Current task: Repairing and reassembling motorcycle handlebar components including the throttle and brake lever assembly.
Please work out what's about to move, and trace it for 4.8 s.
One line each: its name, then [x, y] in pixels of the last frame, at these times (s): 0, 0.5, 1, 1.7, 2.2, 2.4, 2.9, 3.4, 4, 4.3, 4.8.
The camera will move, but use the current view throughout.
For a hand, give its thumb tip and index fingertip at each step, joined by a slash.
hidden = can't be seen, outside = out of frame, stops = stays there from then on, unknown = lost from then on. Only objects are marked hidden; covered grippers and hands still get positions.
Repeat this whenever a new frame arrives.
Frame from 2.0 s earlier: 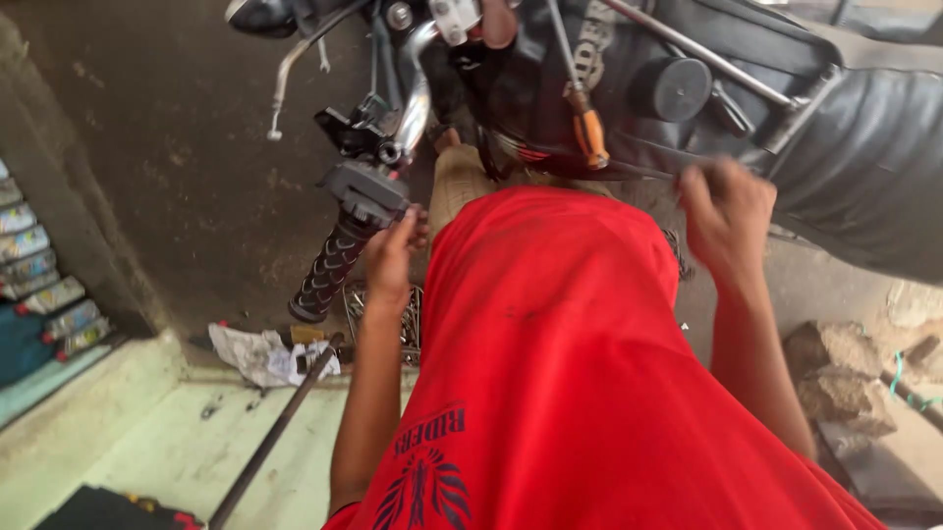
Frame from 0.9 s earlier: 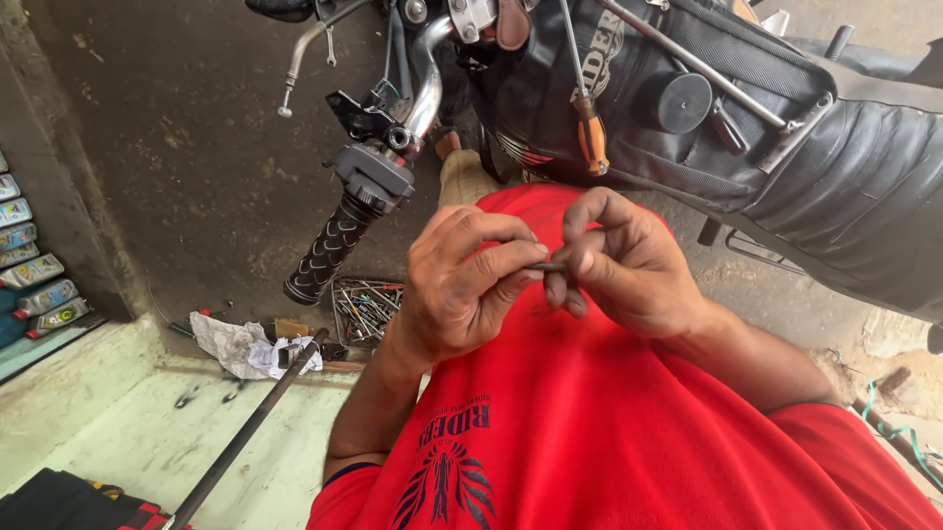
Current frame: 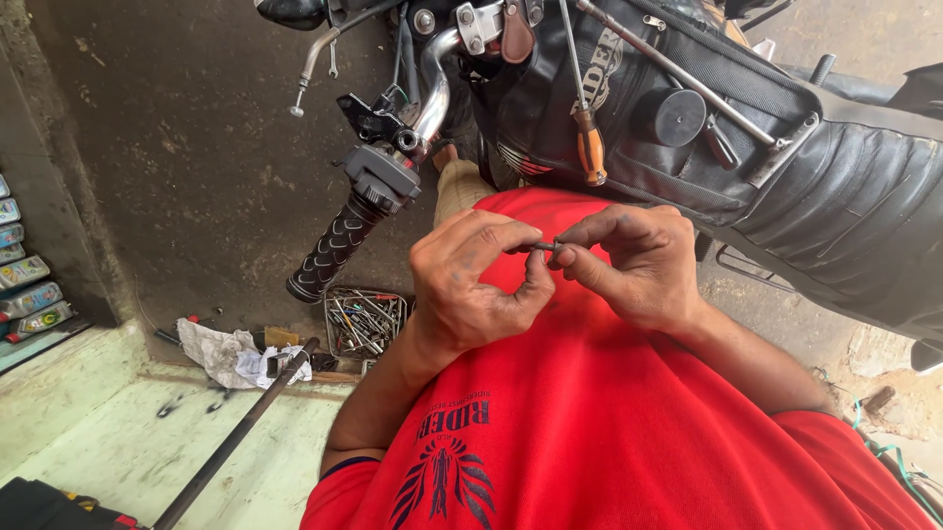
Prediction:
small dark metal bolt: [544, 247] [541, 248] [548, 246] [549, 248] [549, 249] [549, 246] [553, 245] [549, 243] [545, 238] [542, 233] [541, 226]
right hand: [564, 249]/[566, 244] [562, 240]/[559, 247] [566, 249]/[564, 231] [556, 255]/[563, 241] [557, 259]/[564, 236] [562, 243]/[562, 238] [559, 257]/[567, 234] [563, 254]/[562, 232] [555, 249]/[558, 226] [556, 239]/[557, 224] [552, 229]/[553, 223]

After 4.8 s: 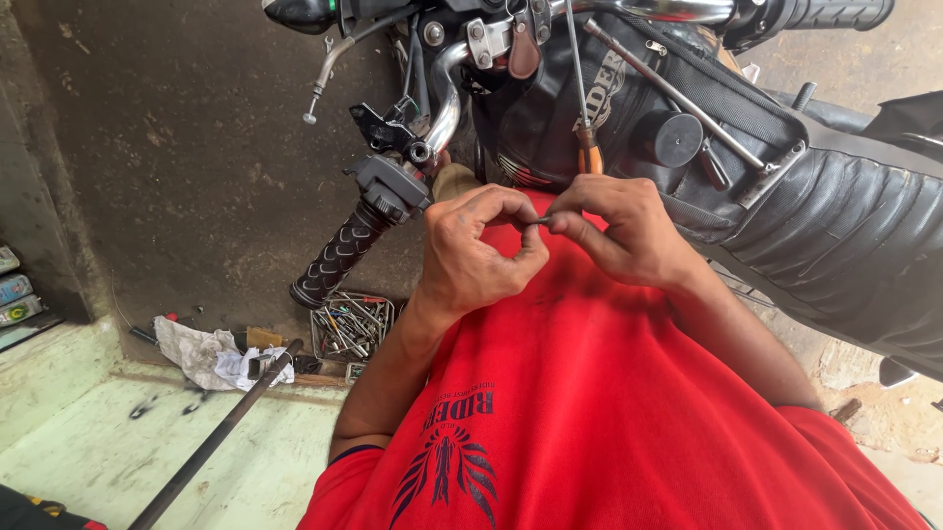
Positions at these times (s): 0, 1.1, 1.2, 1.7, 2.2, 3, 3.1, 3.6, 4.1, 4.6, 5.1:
small dark metal bolt: [542, 221] [543, 219] [543, 218] [547, 216] [547, 217] [550, 215] [549, 215] [551, 210] stops
right hand: [553, 224]/[553, 219] [550, 229]/[559, 205] [565, 216]/[551, 193] [555, 233]/[556, 200] [550, 225]/[548, 209] [557, 233]/[548, 204] [549, 228]/[550, 212] [572, 211]/[558, 197] [554, 211]/[554, 203] [557, 212]/[567, 192] [559, 227]/[576, 210]

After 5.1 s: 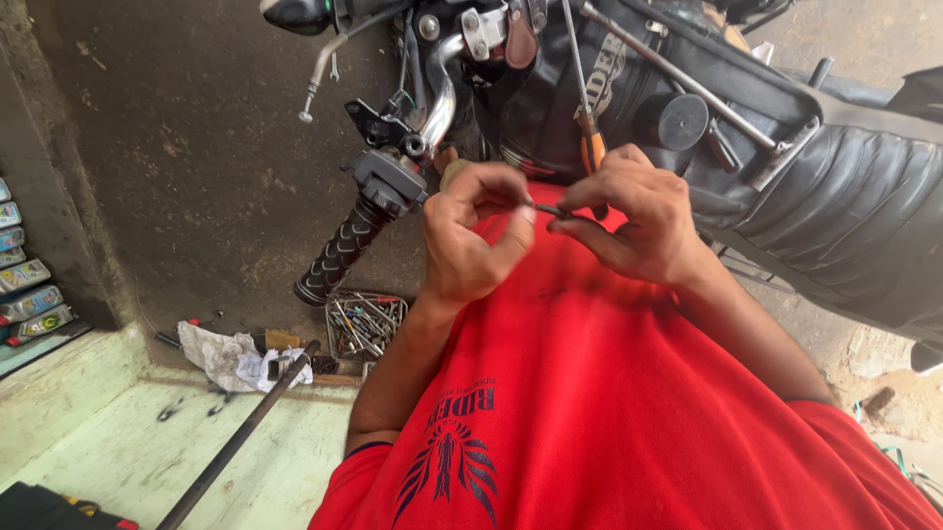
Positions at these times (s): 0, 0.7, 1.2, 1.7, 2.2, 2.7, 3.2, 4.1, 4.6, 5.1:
small dark metal bolt: [548, 209] [671, 303] [618, 283] [623, 278] [621, 269] [624, 267] [623, 262] [606, 262] [607, 265] [615, 266]
left hand: [535, 216]/[526, 205] [588, 295]/[597, 259] [599, 281]/[608, 264] [601, 280]/[613, 267] [607, 272]/[610, 259] [602, 267]/[605, 255] [602, 262]/[603, 249] [594, 256]/[594, 245] stops
right hand: [553, 228]/[569, 210] [693, 342]/[679, 317] [626, 306]/[636, 287] [633, 287]/[626, 262] [615, 306]/[638, 255] [618, 296]/[627, 256] [617, 294]/[627, 250] [602, 271]/[617, 259] [603, 282]/[625, 259] [611, 296]/[621, 256]

